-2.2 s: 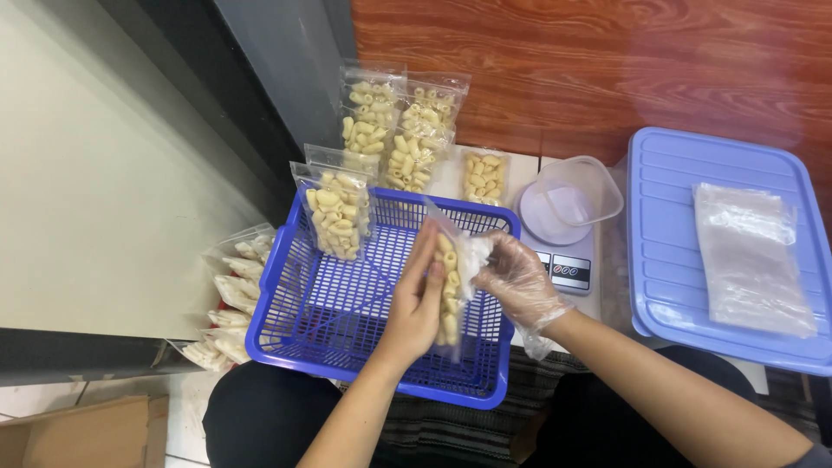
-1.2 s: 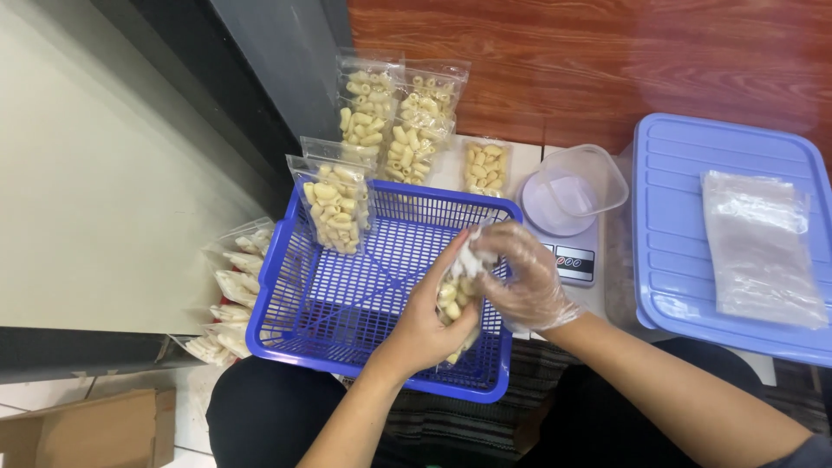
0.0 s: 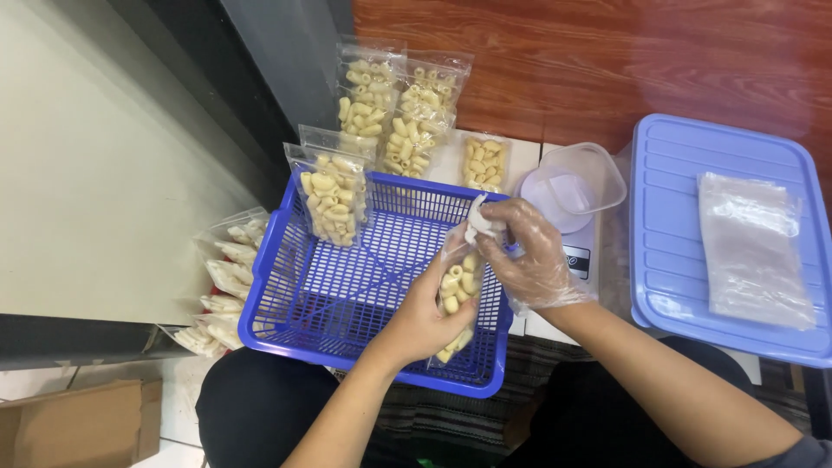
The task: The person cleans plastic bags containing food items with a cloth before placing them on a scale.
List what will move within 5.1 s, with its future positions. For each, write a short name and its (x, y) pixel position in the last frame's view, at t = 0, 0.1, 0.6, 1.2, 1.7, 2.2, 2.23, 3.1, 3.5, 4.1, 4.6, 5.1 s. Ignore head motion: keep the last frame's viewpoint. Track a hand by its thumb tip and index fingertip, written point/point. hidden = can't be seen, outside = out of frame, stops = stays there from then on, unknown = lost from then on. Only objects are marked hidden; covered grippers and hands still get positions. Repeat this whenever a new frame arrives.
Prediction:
clear bag of macaroni: (458, 292) (455, 289) (451, 295) (455, 291) (448, 281) (432, 272) (428, 267) (441, 253) (450, 263) (426, 243) (434, 250) (457, 273)
small white cloth: (482, 222) (477, 231) (451, 277) (475, 235) (473, 224) (475, 239) (464, 261) (455, 266) (446, 259) (437, 309) (455, 294) (477, 239)
left hand: (473, 305)/(467, 229) (466, 305)/(467, 233) (468, 303)/(464, 221) (468, 302)/(465, 224) (460, 295)/(460, 219) (422, 269)/(405, 235) (417, 264)/(401, 231) (421, 259)/(436, 223) (419, 243)/(461, 228) (402, 238)/(423, 213) (410, 244)/(428, 214) (468, 299)/(457, 227)
right hand: (477, 235)/(475, 218) (474, 242)/(472, 224) (457, 272)/(452, 260) (467, 244)/(472, 228) (463, 235)/(468, 225) (464, 246)/(469, 231) (457, 266)/(457, 250) (451, 274)/(449, 260) (457, 269)/(445, 259) (443, 306)/(436, 298) (454, 291)/(457, 285) (482, 238)/(473, 226)

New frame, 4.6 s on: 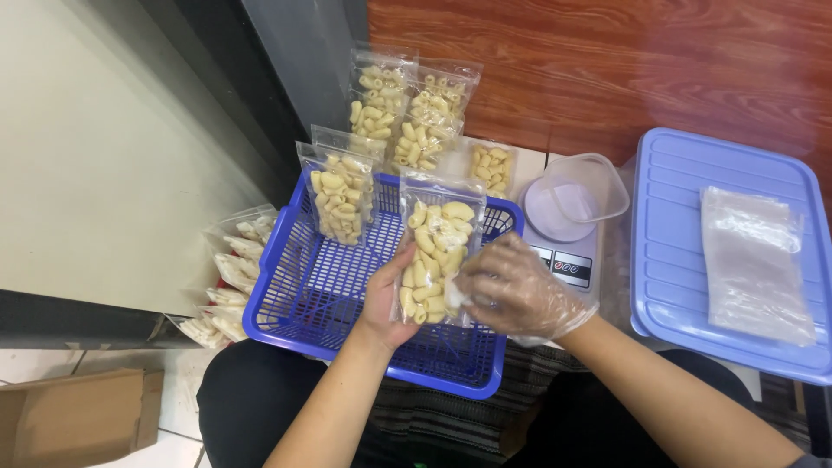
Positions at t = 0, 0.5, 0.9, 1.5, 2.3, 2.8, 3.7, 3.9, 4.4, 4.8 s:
clear bag of macaroni: (437, 251) (460, 273) (456, 277) (415, 264) (383, 238) (318, 234) (317, 222) stops
small white cloth: (456, 294) (479, 241) (482, 235) (507, 229) (460, 247) (378, 222) (382, 222) (381, 223) hidden hidden
left hand: (413, 244)/(432, 215) (469, 300)/(460, 229) (462, 297)/(455, 224) (382, 261)/(407, 194) (409, 279)/(376, 188) (330, 262)/(325, 261) (340, 260)/(323, 259) (341, 261)/(324, 264) (359, 274)/(344, 282) (367, 281)/(352, 288)
right hand: (455, 291)/(459, 285) (484, 240)/(476, 228) (490, 236)/(481, 228) (533, 197)/(503, 210) (425, 249)/(421, 239) (359, 222)/(350, 223) (364, 211)/(361, 220) (373, 205)/(370, 208) (465, 152)/(468, 152) (455, 190)/(489, 166)

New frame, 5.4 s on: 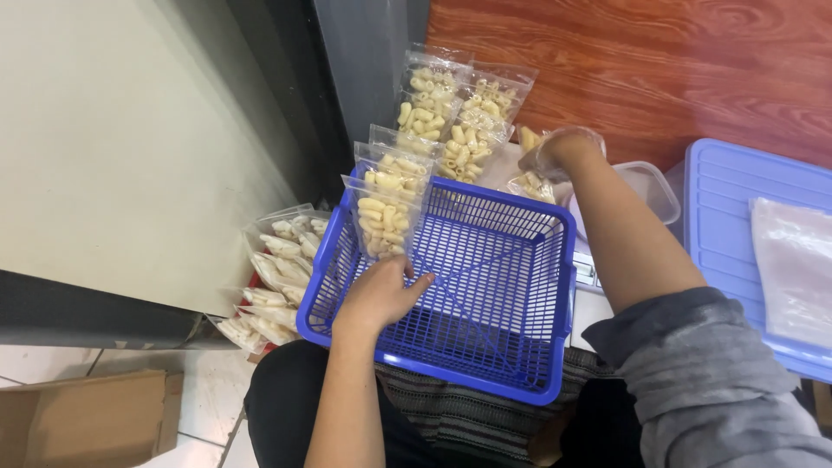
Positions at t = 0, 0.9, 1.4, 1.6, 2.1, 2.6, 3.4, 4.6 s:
small white cloth: hidden (572, 242) (570, 224) (568, 217) (566, 200) (510, 192) (529, 194) (536, 185)
clear bag of macaroni: (533, 162) (529, 218) (508, 198) (498, 185) (517, 206) (504, 215) (515, 201) (492, 204)
left hand: (429, 283)/(408, 286) (495, 251)/(499, 248) (459, 203)/(454, 189) (481, 203)/(485, 174) (509, 215)/(501, 187) (482, 203)/(487, 176) (482, 209)/(497, 184) (441, 192)/(463, 167)
right hand: (522, 168)/(554, 164) (540, 259)/(532, 233) (581, 172)/(576, 188) (568, 163)/(563, 172) (578, 212)/(590, 182) (519, 205)/(518, 188) (521, 204)/(522, 190) (527, 199)/(538, 193)

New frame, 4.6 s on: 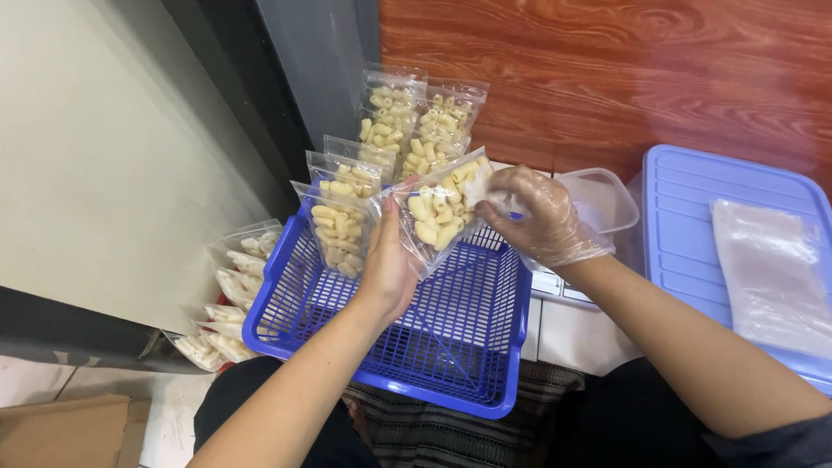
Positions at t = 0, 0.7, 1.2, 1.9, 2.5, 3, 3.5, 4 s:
small white cloth: (484, 190) (474, 214) (472, 201) (424, 268) (431, 236) (435, 225) (435, 229) (432, 238)
clear bag of macaroni: (441, 209) (448, 204) (464, 227) (470, 223) (473, 254) (466, 257) (467, 254) (473, 254)
left hand: (385, 197)/(413, 174) (386, 195)/(418, 171) (415, 201)/(444, 176) (409, 202)/(444, 180) (379, 200)/(462, 190) (426, 204)/(464, 192) (417, 204)/(458, 192) (389, 199)/(457, 193)
right hand: (477, 204)/(486, 197) (472, 214)/(478, 207) (467, 207)/(469, 200) (429, 269)/(429, 269) (434, 257)/(438, 254) (439, 242)/(450, 245) (441, 239)/(449, 243) (435, 252)/(441, 252)

